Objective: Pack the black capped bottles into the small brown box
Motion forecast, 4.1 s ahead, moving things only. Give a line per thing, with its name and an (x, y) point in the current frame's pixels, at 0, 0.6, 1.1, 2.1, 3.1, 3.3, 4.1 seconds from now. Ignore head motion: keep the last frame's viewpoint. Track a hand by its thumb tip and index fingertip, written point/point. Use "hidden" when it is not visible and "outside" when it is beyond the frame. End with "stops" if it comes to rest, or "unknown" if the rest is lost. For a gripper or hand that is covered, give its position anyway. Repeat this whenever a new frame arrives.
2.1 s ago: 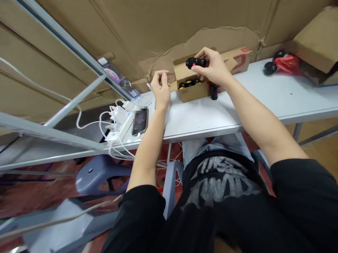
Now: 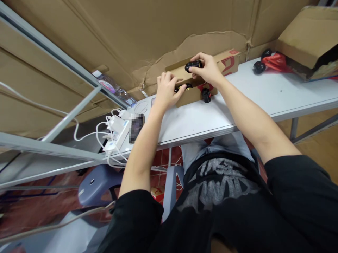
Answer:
black capped bottle: (193, 66) (193, 67) (192, 67) (194, 68) (195, 73) (197, 77) (196, 81)
left hand: (188, 87)/(184, 84) (137, 77)/(152, 85) (145, 79)/(157, 89) (170, 86)/(168, 91) stops
right hand: (187, 72)/(192, 64) (187, 74)/(193, 65) (187, 72)/(194, 64) (185, 77)/(187, 66) (194, 80)/(190, 71) (196, 84)/(192, 76) (197, 84)/(194, 79)

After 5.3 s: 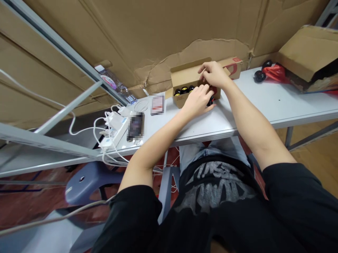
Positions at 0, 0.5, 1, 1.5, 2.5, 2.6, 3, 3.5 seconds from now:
black capped bottle: (210, 101) (209, 105) (203, 102) (178, 78) (189, 73) (191, 72) (195, 69) (195, 70)
left hand: (212, 104)/(212, 96) (210, 111)/(214, 106) (205, 107)/(211, 100) (182, 71)/(177, 63) unknown
right hand: (200, 75)/(195, 74) (204, 73)/(199, 67) (198, 71)/(197, 70) (176, 79)/(184, 76) (184, 79)/(191, 69) (185, 77)/(193, 69) (186, 69)/(197, 66) (187, 75)/(196, 67)

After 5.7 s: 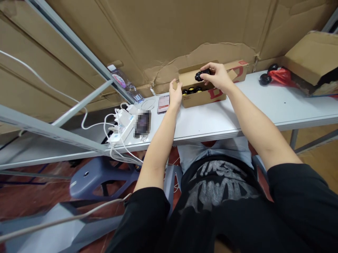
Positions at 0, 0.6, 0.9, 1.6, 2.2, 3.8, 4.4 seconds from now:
black capped bottle: (203, 75) (204, 73) (203, 73) (205, 75) (207, 75) (205, 87) (206, 87)
left hand: (182, 80)/(177, 78) (186, 84)/(182, 83) (187, 83)/(182, 83) (186, 84)/(182, 84) (186, 84)/(182, 83) (183, 80)/(184, 84) (181, 77)/(182, 81)
right hand: (199, 79)/(201, 73) (198, 80)/(202, 72) (198, 80)/(201, 71) (199, 81)/(203, 74) (202, 79)/(204, 75) (208, 83)/(201, 84) (207, 66)/(204, 69)

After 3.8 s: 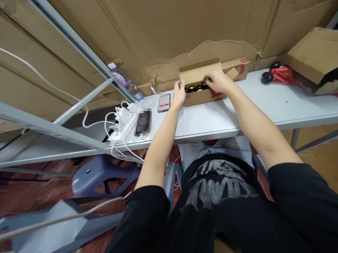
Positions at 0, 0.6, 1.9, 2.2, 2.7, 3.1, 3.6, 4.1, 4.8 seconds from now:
small brown box with red logo: (204, 93) (204, 93) hidden (204, 93) (202, 93) (193, 93) (190, 85) (188, 82) (180, 77)
small brown box with red logo: (237, 69) (237, 69) (237, 69) (237, 69) (223, 71) (228, 78) (231, 81) (217, 83) (218, 83)
right hand: (208, 82)/(202, 83) (208, 64)/(204, 67) unknown

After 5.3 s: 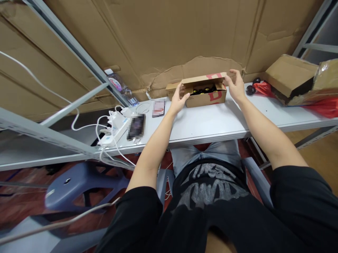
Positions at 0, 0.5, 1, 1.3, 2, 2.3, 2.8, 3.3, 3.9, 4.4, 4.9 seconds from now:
black capped bottle: hidden hidden hidden hidden hidden (215, 92) (216, 84) (215, 80) (222, 75) (203, 96) (196, 106)
black capped bottle: hidden hidden hidden hidden hidden hidden hidden hidden (185, 93) (188, 89) (189, 107)
right hand: (225, 75)/(225, 71) (210, 87)/(217, 76) (227, 84)/(226, 84) (223, 86)/(217, 87) (212, 91)/(213, 96) (213, 90)/(214, 95) (216, 86)/(221, 84) (215, 82)/(226, 82) (219, 80)/(221, 76) (201, 103)/(205, 93) (197, 110)/(194, 103)

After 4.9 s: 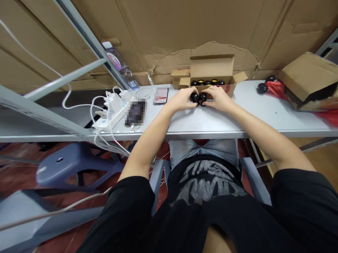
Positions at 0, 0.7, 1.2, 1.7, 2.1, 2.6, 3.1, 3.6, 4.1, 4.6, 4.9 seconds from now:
black capped bottle: hidden hidden hidden (205, 76) (211, 102) (206, 101) stops
black capped bottle: hidden hidden (211, 80) (218, 68) (225, 78) (214, 100) stops
black capped bottle: hidden hidden hidden hidden hidden hidden hidden (215, 80) (219, 67) (214, 73) (212, 77)
left hand: (194, 105)/(198, 97) (201, 82)/(200, 85) (199, 89)/(200, 87) (203, 73)/(203, 68) (214, 100)/(212, 99) (200, 82)/(200, 83) unknown
right hand: (203, 103)/(200, 96) (207, 86)/(205, 89) (214, 78)/(207, 76) (214, 75)/(215, 64) (220, 86)/(219, 78) (216, 105)/(211, 99) (221, 77)/(212, 81) (216, 79)/(213, 84) (212, 77)/(210, 70) (205, 83)/(207, 72) (208, 80)/(211, 73)

